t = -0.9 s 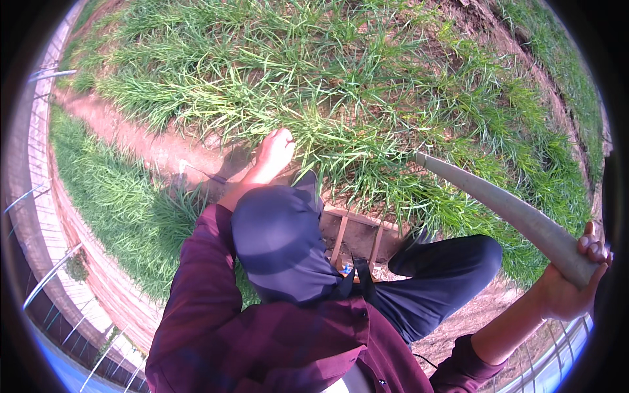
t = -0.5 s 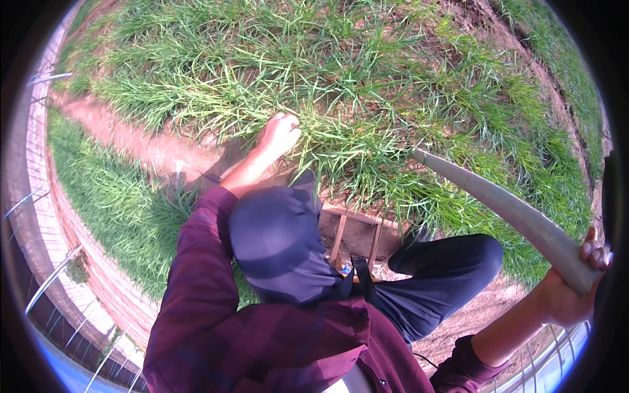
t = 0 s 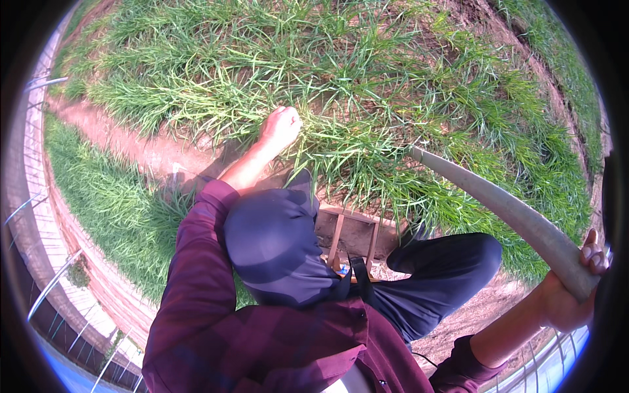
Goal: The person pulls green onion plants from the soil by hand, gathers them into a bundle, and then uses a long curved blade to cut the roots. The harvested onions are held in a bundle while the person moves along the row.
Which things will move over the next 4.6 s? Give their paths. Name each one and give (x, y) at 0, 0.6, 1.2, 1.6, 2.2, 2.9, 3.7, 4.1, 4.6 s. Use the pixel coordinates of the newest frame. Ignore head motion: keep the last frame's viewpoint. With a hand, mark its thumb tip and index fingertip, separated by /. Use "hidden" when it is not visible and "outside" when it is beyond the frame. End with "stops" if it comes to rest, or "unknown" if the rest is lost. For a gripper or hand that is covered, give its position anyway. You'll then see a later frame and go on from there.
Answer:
left hand: (299, 124)/(293, 121) (257, 190)/(254, 191) (292, 143)/(279, 134) (283, 139)/(283, 129) (283, 136)/(282, 133) (277, 148)/(274, 147) (292, 142)/(285, 139) (286, 138)/(282, 139) (286, 169)/(276, 164)

